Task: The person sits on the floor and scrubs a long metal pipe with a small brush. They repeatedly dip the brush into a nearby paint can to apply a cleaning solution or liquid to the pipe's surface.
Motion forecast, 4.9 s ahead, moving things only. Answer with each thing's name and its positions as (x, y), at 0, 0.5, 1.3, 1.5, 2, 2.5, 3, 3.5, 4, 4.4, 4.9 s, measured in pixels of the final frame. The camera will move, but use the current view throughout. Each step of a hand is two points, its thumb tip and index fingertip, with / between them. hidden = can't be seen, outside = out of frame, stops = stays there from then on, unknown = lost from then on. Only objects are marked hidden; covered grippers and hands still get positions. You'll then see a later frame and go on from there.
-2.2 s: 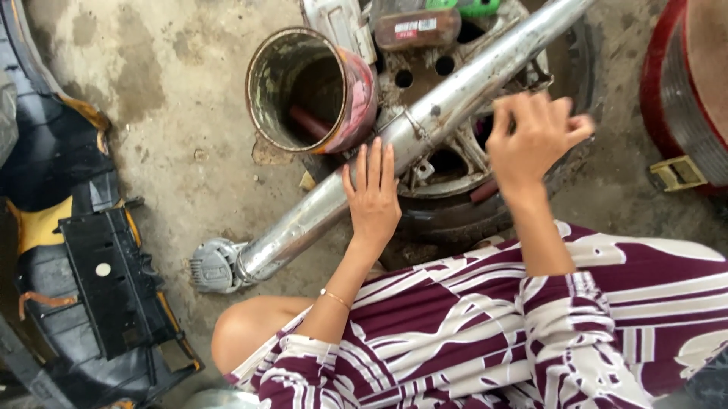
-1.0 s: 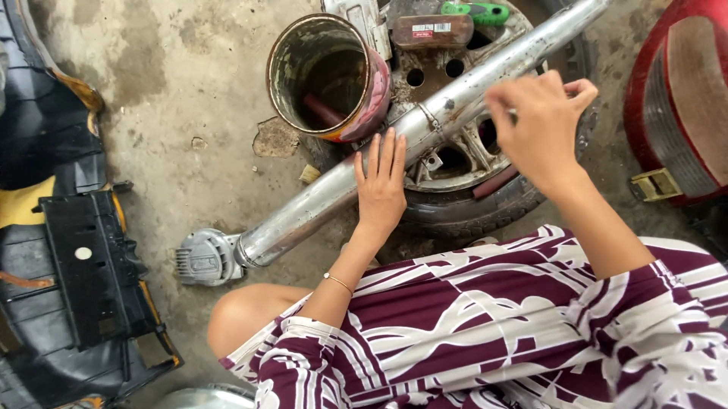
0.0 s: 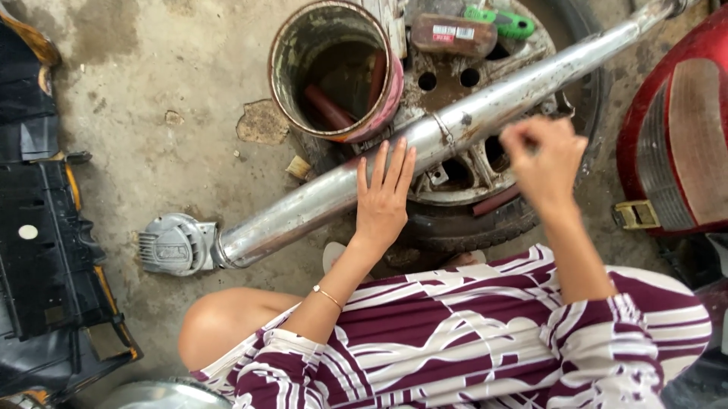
thin metal pick with reddish handle: (508, 134) (491, 146) (494, 139) (492, 149) (485, 142) stops
right hand: (502, 131)/(509, 139) (495, 151)/(490, 142) (499, 142)/(504, 150) (494, 157)/(494, 161) (493, 156)/(484, 149) (489, 161)/(481, 154) (490, 165)/(479, 152) (490, 161)/(480, 152) stops

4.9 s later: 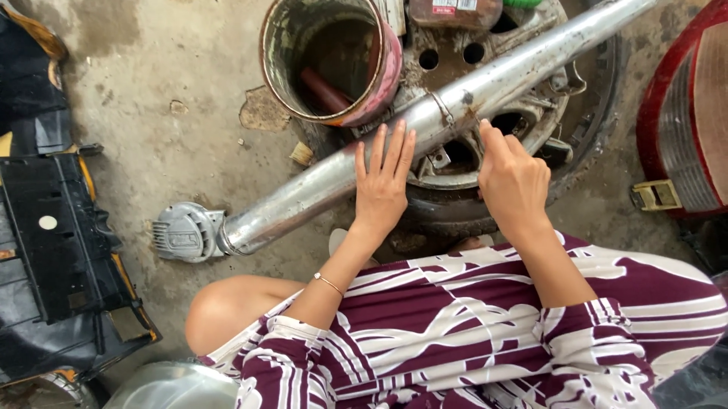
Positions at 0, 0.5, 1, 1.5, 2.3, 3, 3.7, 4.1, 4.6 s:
thin metal pick with reddish handle: (482, 122) (481, 121) (483, 125) (481, 122) (480, 124) hidden hidden (356, 33) (356, 33)
rolled reddish-brown sandpaper: (324, 91) (324, 91) (324, 91) (324, 91) (324, 91) (320, 84) (316, 76) (460, 45) (481, 108)
left hand: (379, 170)/(415, 133) (380, 168)/(413, 132) (380, 168)/(414, 132) (380, 167)/(414, 132) (390, 166)/(413, 132) (367, 188)/(335, 149) (363, 187)/(346, 150) (360, 181)/(349, 149) (397, 177)/(370, 131)
right hand: (491, 138)/(484, 130) (490, 139)/(482, 127) (490, 140)/(481, 133) (485, 136)/(479, 130) (481, 136)/(479, 131) (359, 44)/(347, 45) (306, 60)/(306, 18) (485, 50)/(470, 22) (473, 113)/(486, 95)

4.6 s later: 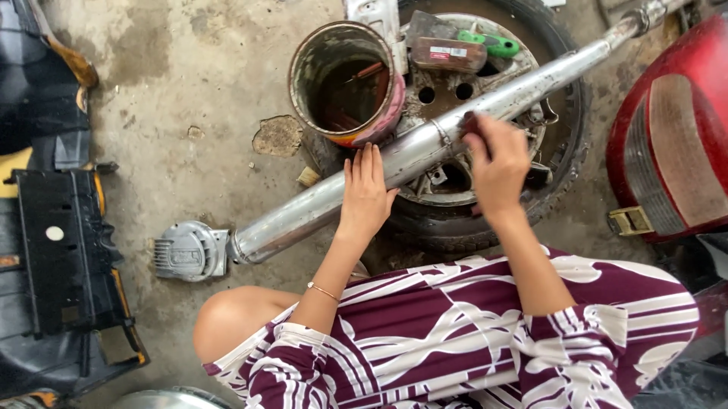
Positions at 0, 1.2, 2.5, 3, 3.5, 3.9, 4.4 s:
rolled reddish-brown sandpaper: (473, 127) (471, 119) (473, 117) (480, 119) (470, 135) (502, 131) (519, 112)
right hand: (466, 133)/(477, 118) (463, 124)/(466, 122) (484, 118)/(471, 114) (487, 120)/(476, 119) (477, 138)/(463, 135) (500, 136)/(498, 125) (519, 118)/(521, 107)

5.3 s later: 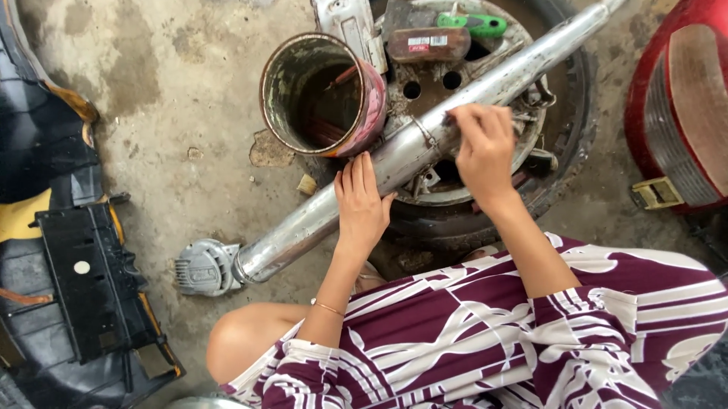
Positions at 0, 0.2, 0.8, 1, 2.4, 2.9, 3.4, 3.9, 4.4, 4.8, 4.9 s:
thin metal pick with reddish handle: (342, 77) (342, 77) (342, 77) (342, 77) (342, 77) (342, 77) (342, 77) (318, 112) (495, 72) (490, 118) (481, 122)
rolled reddish-brown sandpaper: (456, 117) (451, 138) (454, 145) (449, 173) (424, 211) stops
left hand: (395, 194)/(367, 154) (395, 194)/(366, 156) (396, 194)/(368, 156) (396, 190)/(369, 151) (357, 197)/(327, 165) (374, 195)/(348, 162) (392, 192)/(364, 157) (389, 196)/(359, 160) (394, 193)/(376, 157) (399, 188)/(391, 153) (397, 185)/(392, 150)
right hand: (469, 117)/(451, 113) (460, 140)/(443, 136) (463, 148)/(447, 145) (448, 183)/(438, 179) (345, 86)/(344, 77) (443, 102)/(436, 103) (323, 78)/(323, 86) (298, 108)/(304, 105) (498, 81)/(490, 96) (496, 123)/(505, 123) (491, 126)/(500, 126)

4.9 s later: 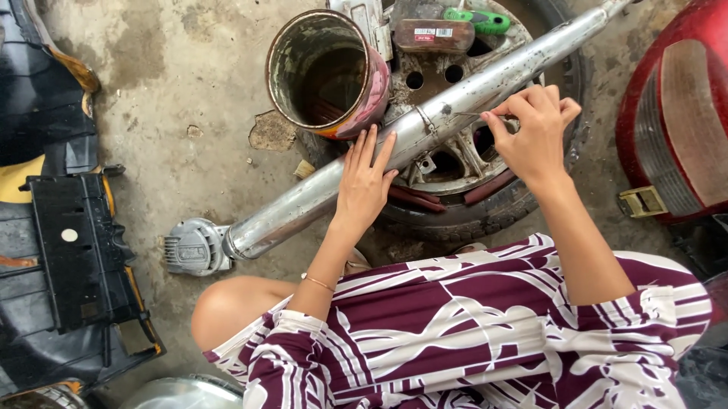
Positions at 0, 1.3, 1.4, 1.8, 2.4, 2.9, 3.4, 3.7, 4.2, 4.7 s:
thin metal pick with reddish handle: (480, 115) (487, 97) (491, 93) (488, 95) (482, 99) (477, 100) (480, 98) (475, 100) stops

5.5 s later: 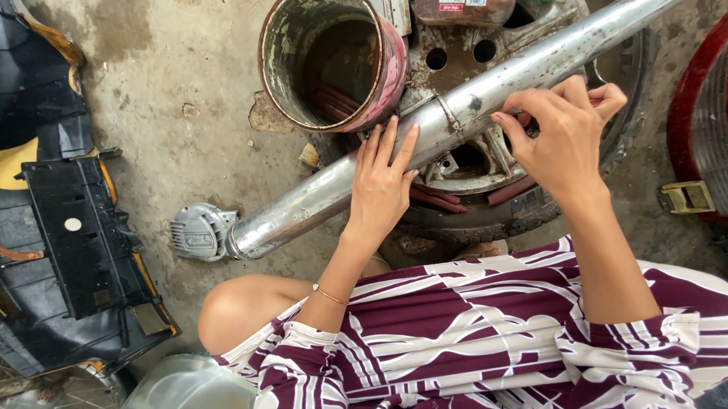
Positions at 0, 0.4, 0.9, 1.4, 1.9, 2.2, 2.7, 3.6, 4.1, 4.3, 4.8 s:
thin metal pick with reddish handle: (494, 116) (487, 121) (489, 120) (495, 114) (489, 116) (488, 118) (513, 103) (494, 115) (491, 119) (505, 108) (514, 104)
right hand: (492, 110)/(506, 104) (489, 108)/(511, 124) (490, 106)/(513, 121) (497, 100)/(518, 113) (493, 102)/(514, 122) (494, 104)/(512, 121) (518, 85)/(537, 99) (501, 102)/(522, 120) (497, 104)/(516, 125) (509, 95)/(529, 104) (513, 90)/(538, 109)

